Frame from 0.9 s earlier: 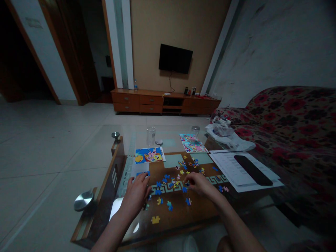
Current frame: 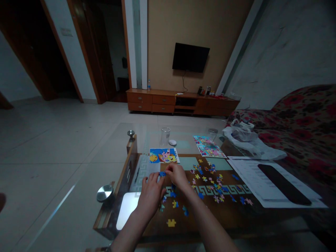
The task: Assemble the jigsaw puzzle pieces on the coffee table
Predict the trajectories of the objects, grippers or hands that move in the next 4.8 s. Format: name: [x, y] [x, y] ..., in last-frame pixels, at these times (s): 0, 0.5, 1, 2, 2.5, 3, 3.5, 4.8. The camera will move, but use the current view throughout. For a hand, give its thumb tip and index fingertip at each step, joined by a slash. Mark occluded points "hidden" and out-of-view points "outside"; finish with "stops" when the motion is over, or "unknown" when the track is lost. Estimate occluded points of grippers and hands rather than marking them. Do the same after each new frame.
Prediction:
left hand: [161, 187]/[165, 177] [162, 188]/[165, 178] [159, 183]/[162, 174] [162, 189]/[167, 182] [162, 189]/[166, 181] [161, 190]/[166, 181] [161, 189]/[166, 179] [152, 185]/[160, 176]

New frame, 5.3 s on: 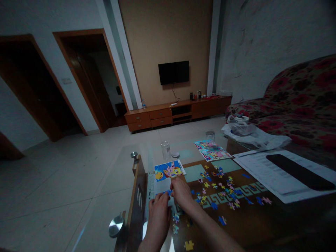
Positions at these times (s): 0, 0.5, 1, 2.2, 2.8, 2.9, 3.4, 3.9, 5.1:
blue jigsaw piece: [170, 193] [170, 192] [173, 188] [177, 199] [177, 199] [176, 199] [169, 190] [167, 192] [176, 194]
left hand: [164, 211]/[170, 195] [164, 211]/[171, 197] [162, 203]/[165, 192] [159, 206]/[165, 197] stops
right hand: [174, 194]/[171, 189] [175, 193]/[170, 189] [175, 187]/[171, 189] [178, 186]/[174, 185] [182, 201]/[176, 198] [181, 200]/[175, 197] [173, 191]/[170, 191] [171, 191]/[167, 190] [180, 194]/[176, 193]

